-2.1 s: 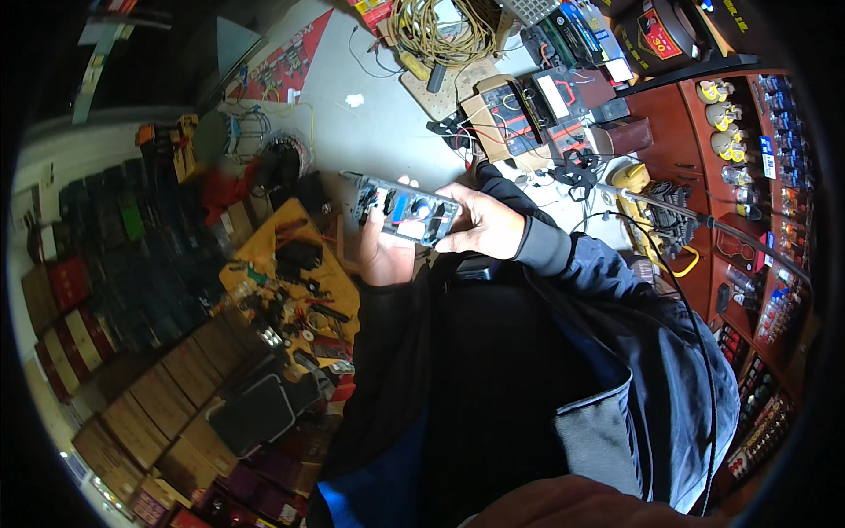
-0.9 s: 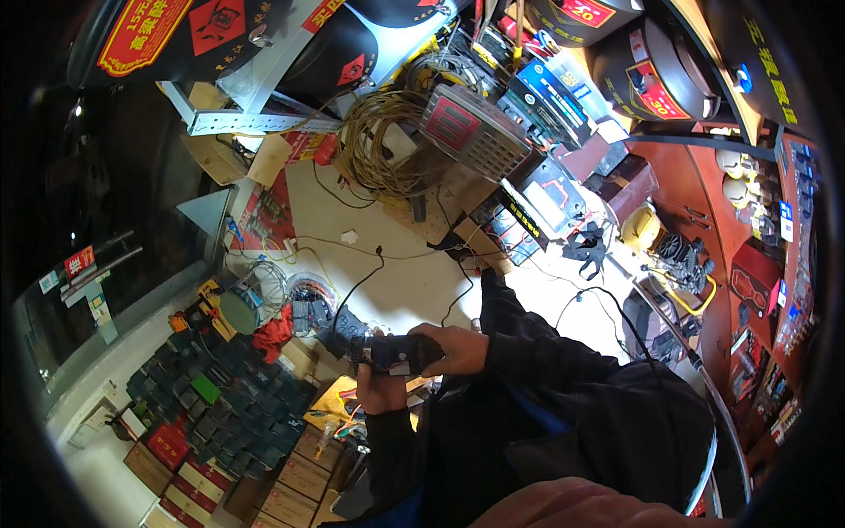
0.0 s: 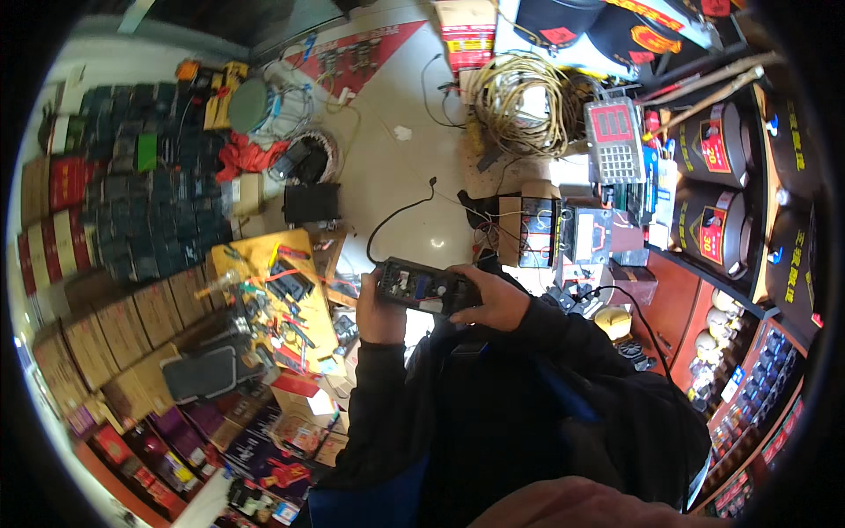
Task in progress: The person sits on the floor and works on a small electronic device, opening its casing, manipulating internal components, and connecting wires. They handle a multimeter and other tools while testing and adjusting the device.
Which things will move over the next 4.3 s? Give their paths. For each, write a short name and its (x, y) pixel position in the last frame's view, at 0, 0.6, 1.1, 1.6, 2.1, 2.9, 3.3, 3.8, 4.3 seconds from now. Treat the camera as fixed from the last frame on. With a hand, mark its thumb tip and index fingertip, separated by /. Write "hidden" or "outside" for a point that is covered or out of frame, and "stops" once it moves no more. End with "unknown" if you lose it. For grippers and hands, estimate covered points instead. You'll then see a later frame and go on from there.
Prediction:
open black charger with exposed circuit board and cords: (425, 288) (372, 386) (357, 406) (371, 415) (392, 426) (371, 485) (347, 472) (334, 440) (321, 412)
left hand: (366, 275)/(390, 263) (329, 372)/(343, 356) (324, 404)/(333, 389) (338, 423)/(344, 404) (367, 435)/(369, 421) (359, 491)/(354, 480) (333, 481)/(331, 468) (320, 444)/(320, 435) (306, 410)/(309, 402)
right hand: (456, 322)/(449, 274) (400, 406)/(381, 372) (379, 423)/(360, 391) (396, 419)/(372, 393) (414, 426)/(385, 407) (386, 482)/(360, 473) (361, 470)/(340, 455) (342, 443)/(328, 424) (331, 422)/(322, 399)

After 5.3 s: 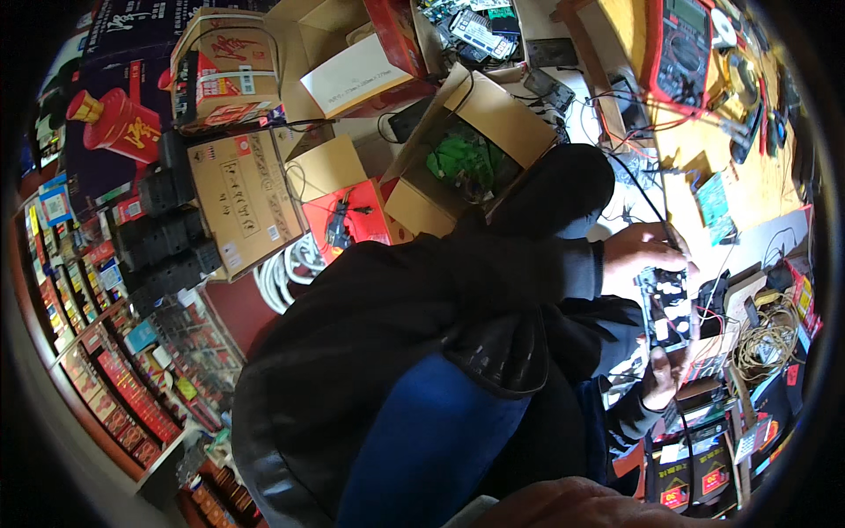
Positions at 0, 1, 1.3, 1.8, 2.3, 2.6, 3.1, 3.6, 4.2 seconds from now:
open black charger with exposed circuit board and cords: (665, 304) (644, 279) (639, 247) (633, 257) (625, 259) (630, 255) (626, 277) stops
black vented plastic casing cover: outside outside outside outside outside (743, 65) (679, 363) (656, 325) (645, 308)
left hand: (676, 261)/(686, 256) (659, 242)/(668, 259) (638, 184)/(668, 229) (629, 205)/(654, 231) (634, 219)/(650, 233) (632, 211)/(652, 237) (645, 221)/(658, 261) (652, 223)/(659, 261) (654, 227)/(660, 261)
right hand: (660, 350)/(691, 308) (672, 412)/(692, 404) unknown

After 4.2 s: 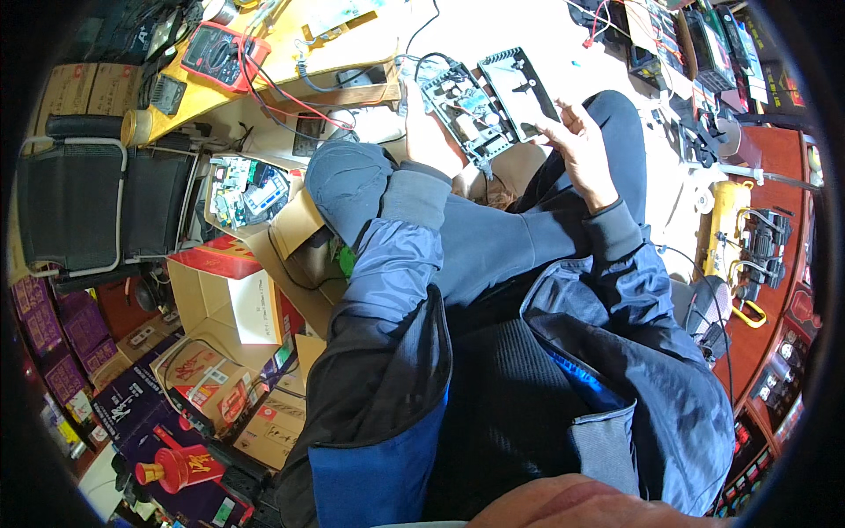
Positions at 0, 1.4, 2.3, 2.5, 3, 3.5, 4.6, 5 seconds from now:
black vented plastic casing cover: (519, 92) (544, 100) (544, 103) (543, 102) (545, 102) (536, 99) (480, 108) (479, 108)
left hand: (404, 79)/(463, 69) (462, 105)/(482, 89) (472, 112)/(483, 99) (472, 111)/(497, 89) (470, 105)/(493, 89) (420, 83)/(480, 82) (430, 83)/(471, 80) (432, 83)/(468, 78)
right hand: (544, 122)/(545, 100) (563, 121)/(546, 89) (559, 118)/(553, 87) (555, 122)/(547, 85) (560, 117)/(545, 90) (547, 118)/(536, 89) (483, 150)/(497, 94) (492, 148)/(495, 107)

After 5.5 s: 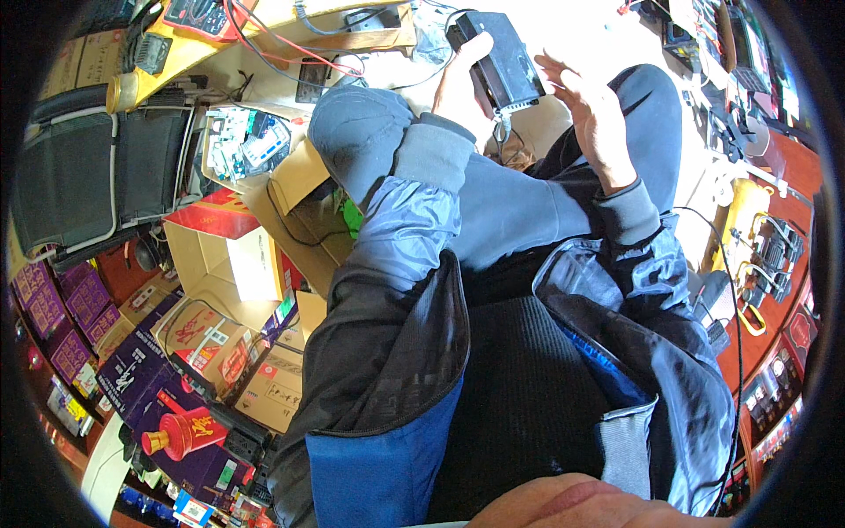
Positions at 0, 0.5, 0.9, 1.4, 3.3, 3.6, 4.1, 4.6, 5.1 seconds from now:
open black charger with exposed circuit board and cords: (478, 73) (492, 75) (495, 66) (502, 109) (489, 63) stops
black vented plastic casing cover: (503, 61) (515, 60) (602, 27) (288, 20) (147, 53) stops
black plastic casing cover with label: hidden hidden hidden hidden hidden hidden outside hidden (569, 4)
left hand: (486, 41)/(494, 31) (450, 25)/(508, 30) (472, 32)/(504, 33) (485, 44)/(499, 39) (487, 35)/(502, 35) (494, 40)/(507, 44) (492, 44)/(505, 49) (481, 36)/(503, 42) (440, 29)/(489, 30)
right hand: (565, 82)/(547, 55) (515, 108)/(538, 52) (624, 59)/(601, 31) outside/(297, 22) unknown

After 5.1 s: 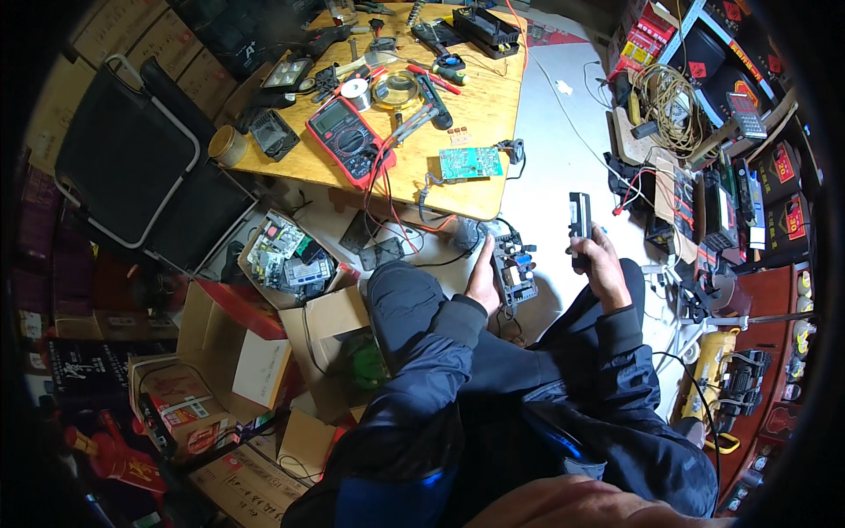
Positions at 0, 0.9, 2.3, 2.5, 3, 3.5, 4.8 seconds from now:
open black charger with exposed circuit board and cords: (514, 269) (506, 276) (512, 264) (509, 263) (508, 259) (515, 267) (673, 238)
black plastic casing cover with label: (580, 231) (528, 265) (322, 72) (295, 82) (305, 90) hidden hidden
left hand: (489, 234)/(520, 241) (492, 235)/(523, 243) (513, 238)/(523, 248) (510, 236)/(521, 245) (499, 232)/(514, 240) (488, 234)/(521, 242) (556, 276)/(564, 267)
right hand: (575, 241)/(575, 232) (523, 281)/(523, 277) (358, 75)/(352, 47) (325, 74)/(317, 60) (363, 52)/(353, 37) (579, 243)/(569, 243) (699, 232)/(687, 222)

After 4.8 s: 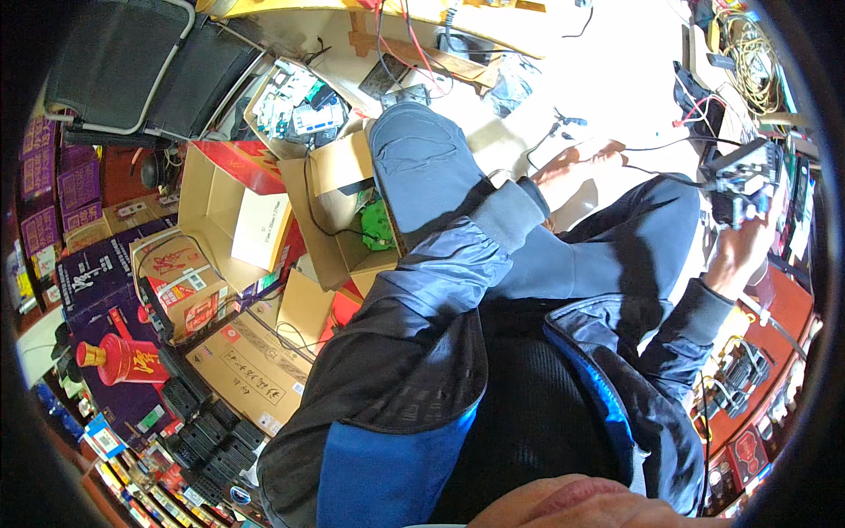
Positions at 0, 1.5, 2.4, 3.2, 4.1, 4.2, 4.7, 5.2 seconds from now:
open black charger with exposed circuit board and cords: (743, 181) (607, 135) (598, 131) (592, 129) (664, 81) (668, 49) outside outside
left hand: (614, 158)/(623, 153) (586, 132)/(587, 122) (571, 133)/(578, 120) (573, 132)/(580, 117) (562, 110)/(565, 97) (555, 107)/(562, 95) (533, 99)/(546, 95) (538, 100)/(551, 98)
right hand: (771, 193)/(761, 174) (646, 119)/(639, 106) (638, 150)/(611, 134) (610, 147)/(598, 123) (682, 114)/(672, 102) (689, 84)/(677, 73) outside (669, 1)/(663, 1)

